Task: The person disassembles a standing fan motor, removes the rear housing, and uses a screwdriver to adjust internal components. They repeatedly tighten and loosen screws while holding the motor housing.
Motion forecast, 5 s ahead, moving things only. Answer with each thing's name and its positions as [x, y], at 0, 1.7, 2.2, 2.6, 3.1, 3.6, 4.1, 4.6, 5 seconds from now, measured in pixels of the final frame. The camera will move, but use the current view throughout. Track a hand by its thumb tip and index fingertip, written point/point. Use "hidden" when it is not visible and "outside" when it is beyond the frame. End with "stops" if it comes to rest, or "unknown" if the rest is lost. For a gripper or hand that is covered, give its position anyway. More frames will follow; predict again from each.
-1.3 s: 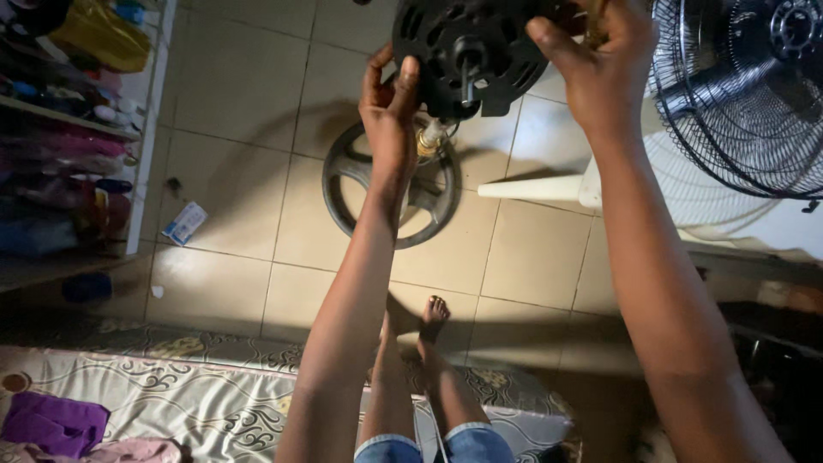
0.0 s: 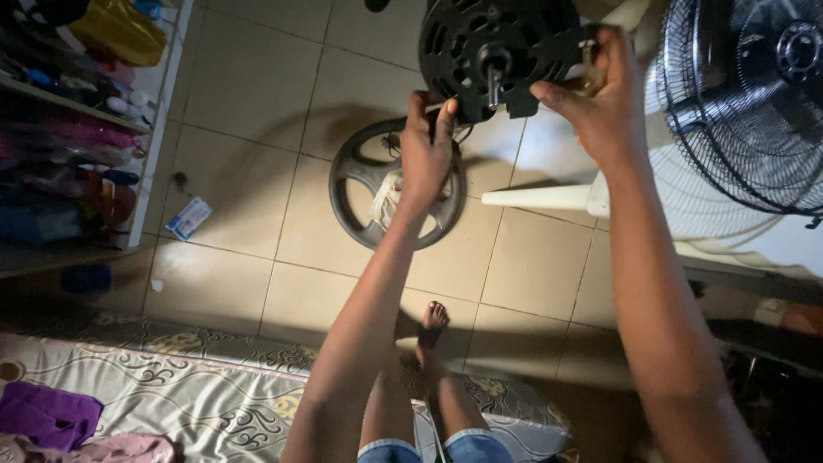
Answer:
standing fan with black motor housing: [499, 45] [476, 47] [494, 48] [496, 53] [490, 48] [491, 60] [496, 69] [504, 81] [518, 79]
small yellow-handled screwdriver: [588, 62] hidden hidden hidden [612, 47] [617, 70] [597, 54] [545, 27] [637, 114]
left hand: [453, 100]/[444, 98] [426, 102]/[440, 103] [436, 93]/[440, 95] [392, 77]/[430, 120] [414, 16]/outside [432, 13]/outside outside/[448, 15] outside/[447, 3] [443, 34]/[448, 31]

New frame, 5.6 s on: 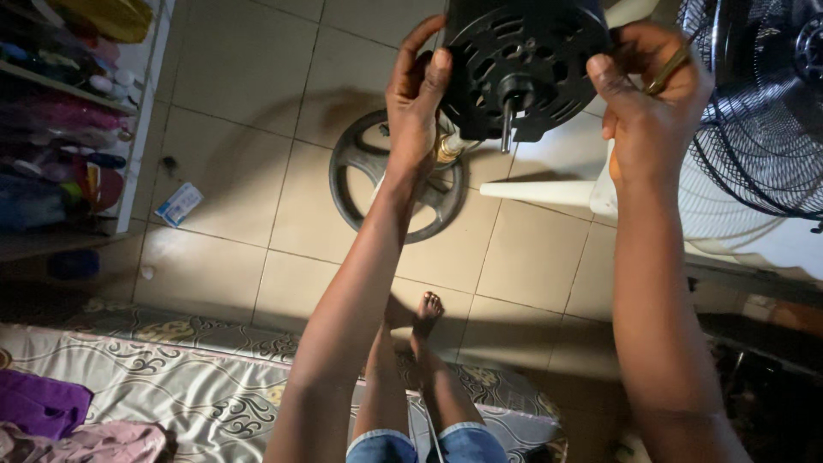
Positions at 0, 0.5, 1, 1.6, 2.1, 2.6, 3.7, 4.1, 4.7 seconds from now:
standing fan with black motor housing: [523, 58] [519, 60] [524, 57] [519, 54] [513, 57] [477, 60] [518, 51] [480, 63] [407, 22]
small yellow-handled screwdriver: [669, 69] [656, 62] [628, 64] [639, 20] [609, 13] [579, 5] [651, 92] hidden hidden
left hand: [443, 62]/[440, 29] [458, 90]/[436, 70] [489, 73]/[448, 17] [486, 48]/[476, 2] [468, 46]/[450, 14] [431, 74]/[402, 47] [459, 84]/[446, 86] [448, 100]/[418, 87] [421, 81]/[381, 95]
right hand: [592, 63]/[617, 42] [587, 61]/[613, 53] [556, 72]/[612, 43] [584, 42]/[611, 11] [569, 24]/[589, 6] [522, 28]/[551, 9] [604, 91]/[599, 89] [429, 163]/[433, 139] [417, 130]/[411, 125]

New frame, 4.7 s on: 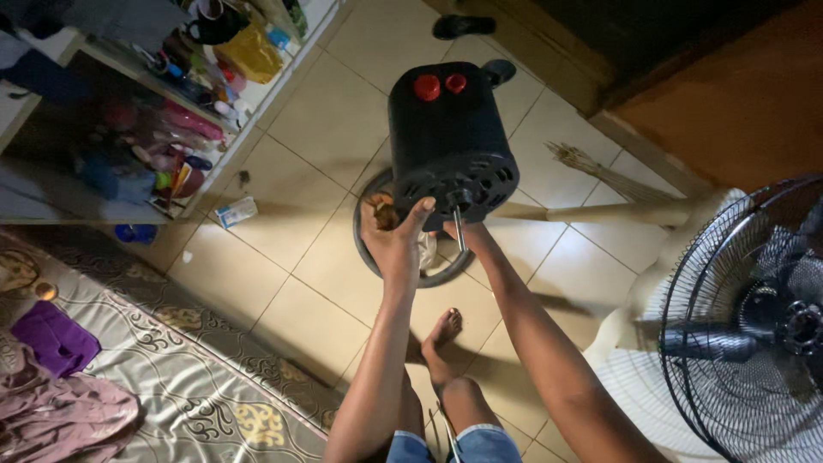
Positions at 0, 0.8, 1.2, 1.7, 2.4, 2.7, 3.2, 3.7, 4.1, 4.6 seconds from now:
standing fan with black motor housing: [450, 144] [465, 175] [446, 179] [440, 177] [451, 175] [458, 174] [454, 174] [450, 179] [448, 193] [443, 198]
small yellow-handled screwdriver: hidden hidden hidden [525, 212] [529, 224] [526, 227] [547, 205] [513, 176] [512, 175] [504, 182]
left hand: [429, 199]/[399, 196] [426, 217]/[397, 218] [410, 205]/[386, 213] [398, 201]/[382, 203] [386, 203]/[420, 220] [410, 199]/[430, 217] [406, 194]/[418, 219] [404, 198]/[423, 219] [389, 195]/[400, 194] [422, 216]/[399, 220]
right hand: [437, 216]/[433, 211] [452, 246]/[453, 235] [493, 227]/[505, 206] [476, 203]/[495, 194] [489, 210]/[504, 203] [494, 211]/[505, 209] [496, 198]/[524, 180] [469, 166]/[491, 166] [471, 175]/[496, 171] [458, 182]/[490, 176]

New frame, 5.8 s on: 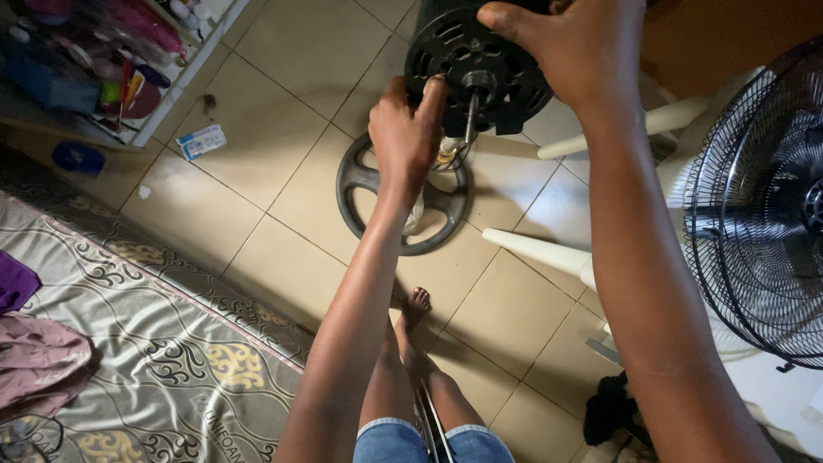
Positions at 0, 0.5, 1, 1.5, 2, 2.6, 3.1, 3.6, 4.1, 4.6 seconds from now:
small yellow-handled screwdriver: hidden [592, 20] hidden hidden hidden hidden [454, 274] [450, 284] [529, 237] [611, 79]
left hand: [436, 78]/[421, 102] [450, 79]/[429, 106] [455, 87]/[429, 97] [446, 85]/[429, 99] [445, 75]/[422, 100] [403, 135]/[421, 128] [427, 264]/[449, 249] [430, 270]/[448, 254] [391, 176]/[413, 180] outside/[433, 6]
right hand: [494, 16]/[544, 25] [527, 30]/[562, 10] outside [517, 2]/outside outside [507, 201]/[505, 194] [445, 284]/[450, 267] [442, 298]/[444, 281] [496, 247]/[494, 240] [558, 73]/[561, 57]

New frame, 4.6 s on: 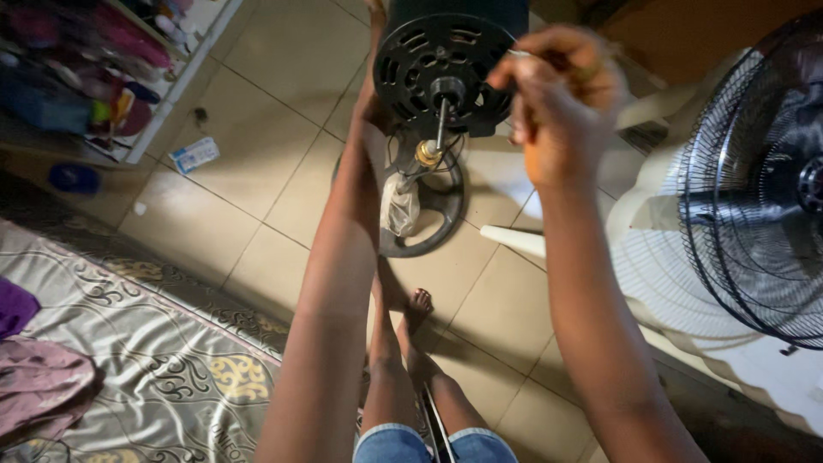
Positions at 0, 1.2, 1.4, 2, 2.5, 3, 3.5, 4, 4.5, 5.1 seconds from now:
standing fan with black motor housing: [450, 59] [459, 56] [460, 54] [456, 54] [468, 56] [495, 55] [495, 52] [507, 50] [529, 53] [520, 56]
small yellow-handled screwdriver: [585, 71] [572, 91] [566, 91] [548, 100] [548, 102] [645, 67] [636, 26] [647, 30] [631, 95] [589, 79]
small silver screw: [517, 53] [504, 73] [499, 72] [491, 75] [496, 76] hidden hidden hidden [569, 75] [529, 56]
left hand: outside/[413, 9] [405, 48]/[381, 22] [404, 49]/[380, 20] [401, 45]/[378, 23] [419, 33]/[395, 3] [446, 25]/[427, 6] [450, 15]/[442, 9] [473, 3]/[470, 8] outside/[501, 4] [515, 12]/outside
right hand: [533, 67]/[536, 52] [512, 85]/[514, 75] [502, 83]/[506, 75] [494, 85]/[497, 77] [499, 84]/[502, 81] [581, 51]/[589, 55] [589, 14]/[594, 23] [601, 23]/[605, 37] [571, 86]/[584, 78] [531, 67]/[539, 61]

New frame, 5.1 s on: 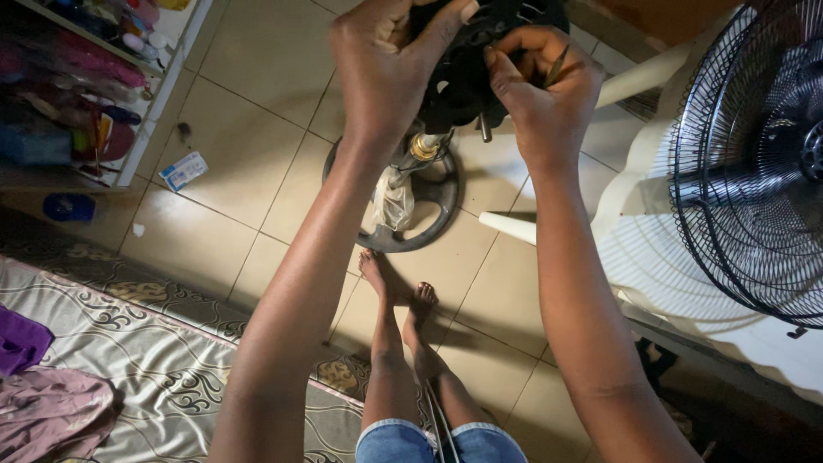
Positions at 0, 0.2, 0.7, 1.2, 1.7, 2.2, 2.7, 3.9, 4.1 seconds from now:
standing fan with black motor housing: [478, 54] [484, 52] [488, 47] [484, 46] [446, 57] [428, 56] [421, 56] [429, 51] [430, 57]
small yellow-handled screwdriver: [557, 67] [561, 77] [554, 84] [559, 98] [540, 86] [578, 46] [592, 36] outside outside
small silver screw: [490, 49] [497, 51] [501, 48] [498, 59] [462, 56] [491, 23] hidden hidden hidden
left hand: [464, 9]/outside [470, 12]/outside [472, 9]/outside [468, 27]/[450, 1] [396, 29]/[388, 26] [405, 75]/[347, 16] [381, 84]/[354, 65] [385, 82]/[356, 72] [388, 82]/[354, 70]
right hand: [493, 61]/[501, 53] [503, 63]/[507, 56] [506, 57]/[510, 53] [496, 70]/[511, 63] [465, 67]/[474, 62] [502, 30]/[505, 25] [514, 2]/outside outside outside/[523, 5]

